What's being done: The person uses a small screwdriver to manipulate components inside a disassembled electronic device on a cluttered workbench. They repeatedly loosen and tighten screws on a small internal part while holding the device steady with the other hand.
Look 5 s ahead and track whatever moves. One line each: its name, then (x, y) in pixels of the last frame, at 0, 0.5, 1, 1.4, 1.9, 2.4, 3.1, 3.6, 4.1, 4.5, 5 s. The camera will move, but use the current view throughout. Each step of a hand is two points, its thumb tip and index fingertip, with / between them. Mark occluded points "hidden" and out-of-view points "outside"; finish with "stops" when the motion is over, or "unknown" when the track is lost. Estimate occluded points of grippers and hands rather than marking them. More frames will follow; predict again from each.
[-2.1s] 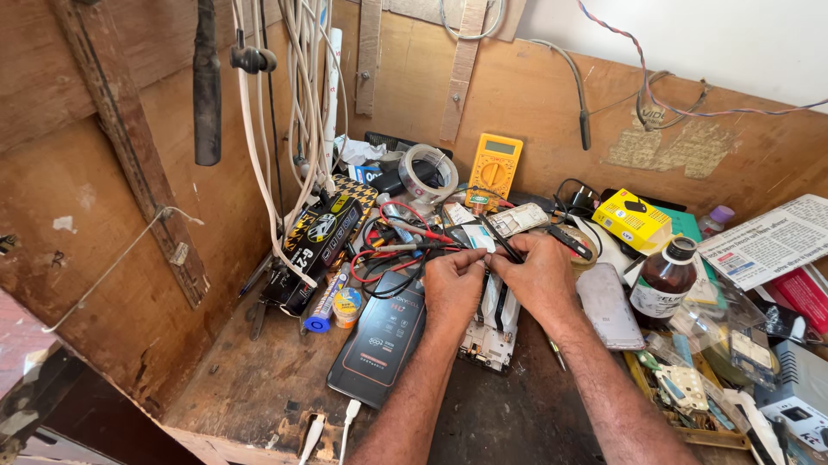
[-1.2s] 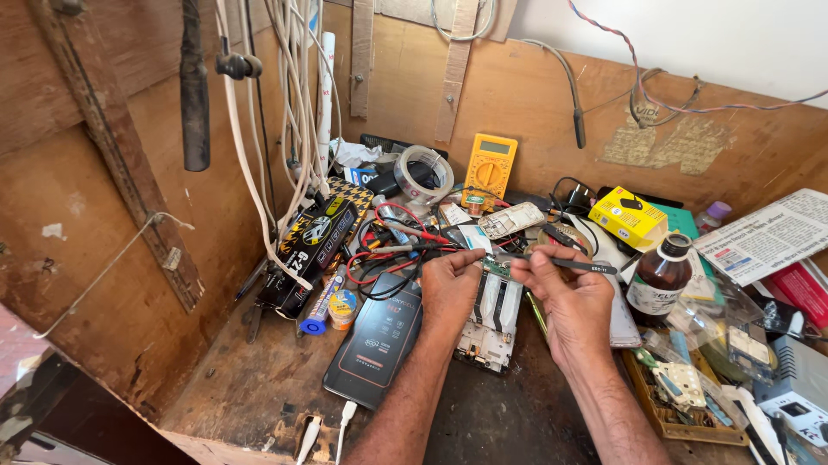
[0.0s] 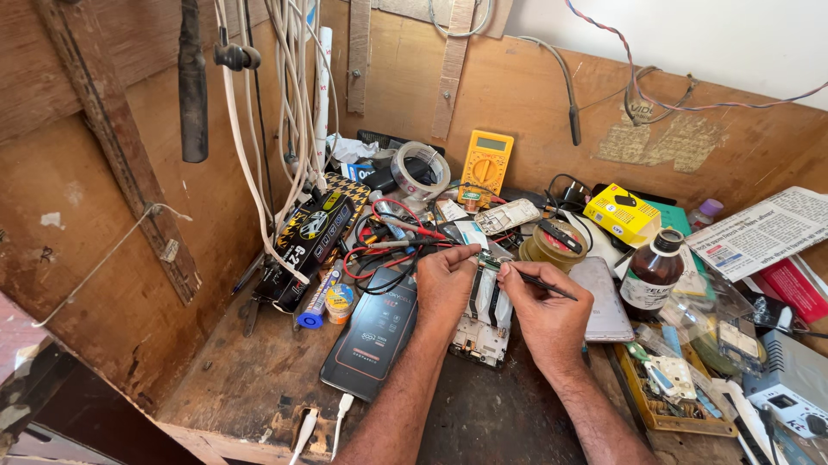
black tweezers: (537, 280) (535, 281) (532, 282) (532, 282) (533, 283) (533, 282) (533, 283) (534, 284) (533, 284) (536, 284) (554, 279)
right hand: (507, 273)/(507, 266) (505, 273)/(505, 266) (503, 273)/(504, 266) (502, 274)/(503, 269) (505, 274)/(504, 268) (502, 274)/(502, 269) (502, 275)/(502, 270) (504, 275)/(504, 269) (503, 274)/(503, 269) (506, 273)/(506, 269) (522, 263)/(520, 257)

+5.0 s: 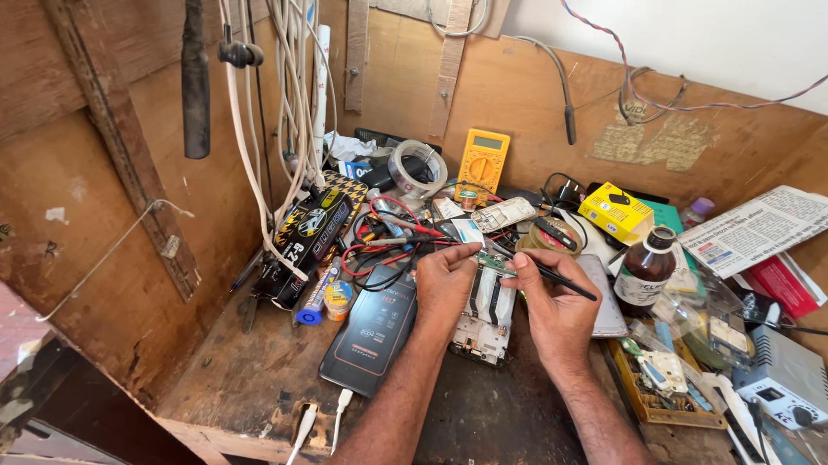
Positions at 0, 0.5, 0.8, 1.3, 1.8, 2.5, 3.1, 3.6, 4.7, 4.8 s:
black tweezers: (554, 276) (596, 280) (596, 341) (571, 387) (556, 366) stops
small black plastic phone cover piece: (554, 232) (554, 232) (554, 232) (554, 232) (557, 228) (539, 227) (499, 257) stops
left hand: (473, 261)/(478, 246) (474, 258)/(473, 242) (473, 258)/(474, 245) (473, 259)/(473, 247) (475, 259)/(478, 246) (476, 260)/(480, 248) (478, 258)/(482, 247) (484, 260)/(489, 248) (487, 251)/(495, 243) (488, 243)/(497, 251)
right hand: (522, 261)/(520, 254) (595, 270)/(578, 296) (557, 335)/(577, 341) (543, 352)/(570, 354) (570, 235)/(588, 233) (553, 244)/(562, 240) (518, 265)/(526, 265) (525, 270)/(531, 271) (527, 266)/(526, 271) (524, 265)/(522, 269)

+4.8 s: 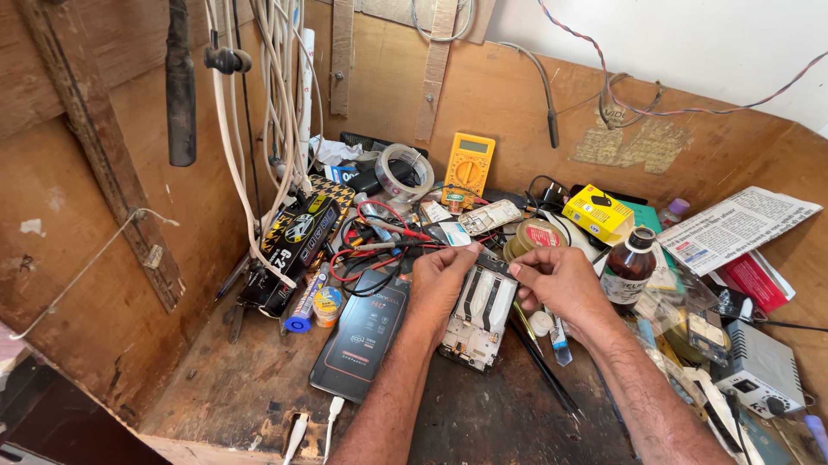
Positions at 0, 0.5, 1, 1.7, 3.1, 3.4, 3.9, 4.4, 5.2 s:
small black plastic phone cover piece: (493, 264) (490, 266) (488, 266) (482, 263) (488, 260) (488, 257) (487, 256) (490, 257) (503, 282)
left hand: (476, 247)/(485, 255) (470, 255)/(472, 244) (472, 254)/(469, 247) (462, 246)/(480, 258) (470, 251)/(479, 251) (471, 241)/(482, 252) (476, 249)/(480, 249) (476, 254)/(482, 245) (487, 275)/(489, 274)
right hand: (511, 268)/(510, 272) (512, 265)/(506, 276) (506, 275)/(506, 280) (506, 274)/(500, 277) (506, 265)/(502, 267) (506, 260)/(503, 265) (501, 266)/(498, 264) (511, 272)/(504, 272) (539, 366)/(555, 368)

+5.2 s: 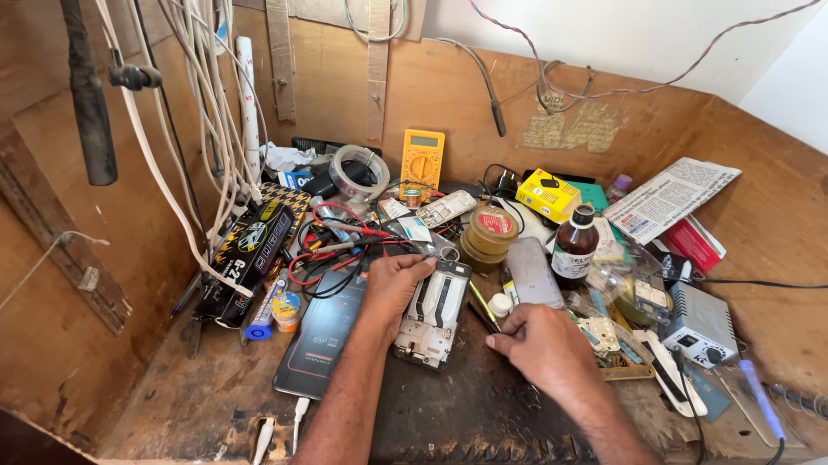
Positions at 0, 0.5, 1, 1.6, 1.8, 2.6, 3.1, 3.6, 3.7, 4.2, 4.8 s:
disassembled smartphone: (432, 313) (419, 337) (423, 342) (389, 334) (366, 311) (408, 360) (416, 351) (421, 336) stops
small black plastic phone cover piece: (452, 267) (453, 300) (455, 304) (430, 294) (403, 265) (441, 319) (446, 312) (446, 297) stops
small yellow-green screwdriver: (484, 305) (484, 305) (464, 279) (495, 272) (500, 291) (452, 266) (463, 259) (443, 262) (442, 262) (444, 268) (457, 259)
left hand: (434, 262)/(437, 261) (438, 291)/(441, 291) (441, 295)/(440, 294) (411, 282)/(413, 281) (387, 254)/(393, 255) (425, 309)/(420, 304) (431, 301)/(426, 299) (435, 289)/(426, 292) stops
right hand: (489, 344)/(506, 343) (486, 289)/(490, 289) (463, 290)/(475, 286) (497, 278)/(491, 263) (477, 306)/(490, 305) (434, 284)/(453, 278) (446, 267)/(452, 275) (429, 270)/(433, 274) (428, 269)/(432, 273) (435, 279)/(438, 275) (442, 270)/(441, 270)

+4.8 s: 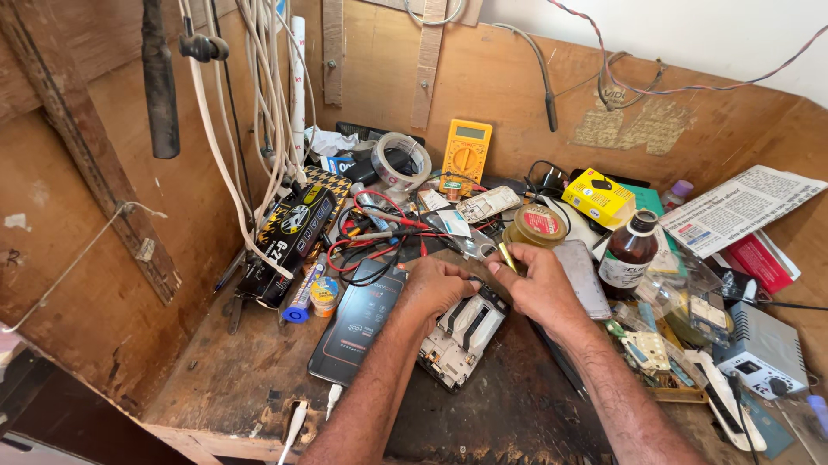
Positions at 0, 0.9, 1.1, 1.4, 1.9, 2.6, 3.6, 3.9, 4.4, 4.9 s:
small yellow-green screwdriver: (508, 260) (498, 270) (498, 272) (492, 272) (499, 265) (510, 265) (507, 265) (496, 269) (498, 263) (489, 268)
right hand: (492, 269)/(490, 269) (481, 286)/(483, 284) (479, 286)/(481, 286) (478, 284)/(480, 288) (489, 271)/(492, 279) (496, 275)/(500, 270) (491, 278)/(501, 278) (487, 278)/(494, 276) (483, 261)/(492, 275) (475, 275)/(479, 277)

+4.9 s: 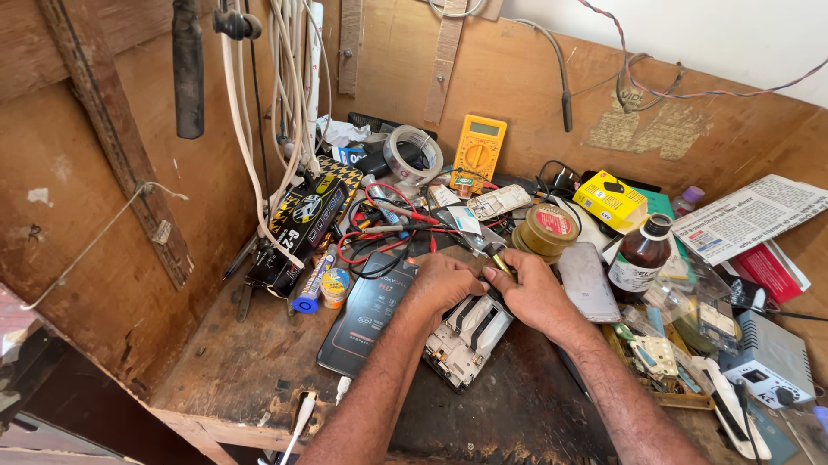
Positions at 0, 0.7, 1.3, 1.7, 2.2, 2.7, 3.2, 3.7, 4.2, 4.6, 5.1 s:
small yellow-green screwdriver: (502, 265) (515, 262) (535, 245) (531, 253) (530, 267) (529, 268) (524, 267) (518, 263) (517, 265) (522, 266) (511, 262)
right hand: (488, 271)/(491, 273) (496, 266)/(490, 269) (532, 245)/(527, 231) (539, 248)/(554, 223) (539, 263)/(548, 242) (539, 264)/(549, 242) (533, 264)/(541, 244) (520, 257)/(532, 240) (527, 257)/(537, 240) (532, 257)/(543, 243) (513, 247)/(532, 237)

